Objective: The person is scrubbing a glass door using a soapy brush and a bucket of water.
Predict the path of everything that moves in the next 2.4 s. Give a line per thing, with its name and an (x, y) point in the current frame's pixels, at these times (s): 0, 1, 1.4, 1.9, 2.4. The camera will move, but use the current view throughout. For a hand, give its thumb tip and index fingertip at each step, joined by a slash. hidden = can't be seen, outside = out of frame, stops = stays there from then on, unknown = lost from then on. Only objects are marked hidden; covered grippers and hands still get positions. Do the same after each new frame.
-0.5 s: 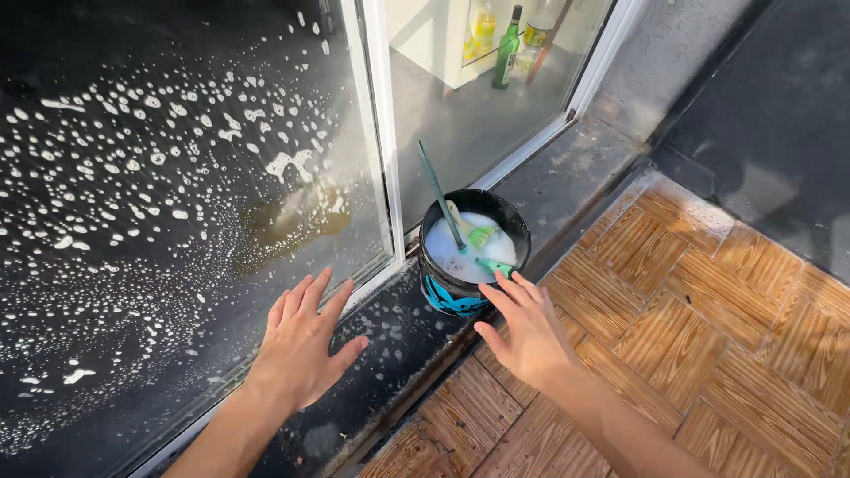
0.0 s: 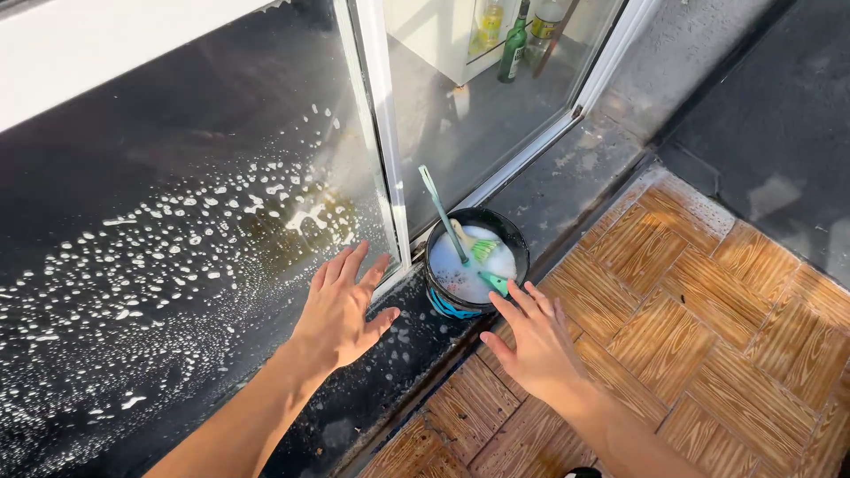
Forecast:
green long-handled squeegee: (453, 235) (448, 229) (453, 228) (462, 224) (468, 268)
left hand: (393, 311)/(387, 255) (436, 189)/(420, 189) (411, 191)/(413, 195) (419, 209)/(418, 214) (425, 347)/(409, 332)
right hand: (484, 335)/(492, 294) (483, 312)/(480, 289) (480, 312)/(489, 294) (471, 247)/(441, 264) (456, 272)/(454, 272)

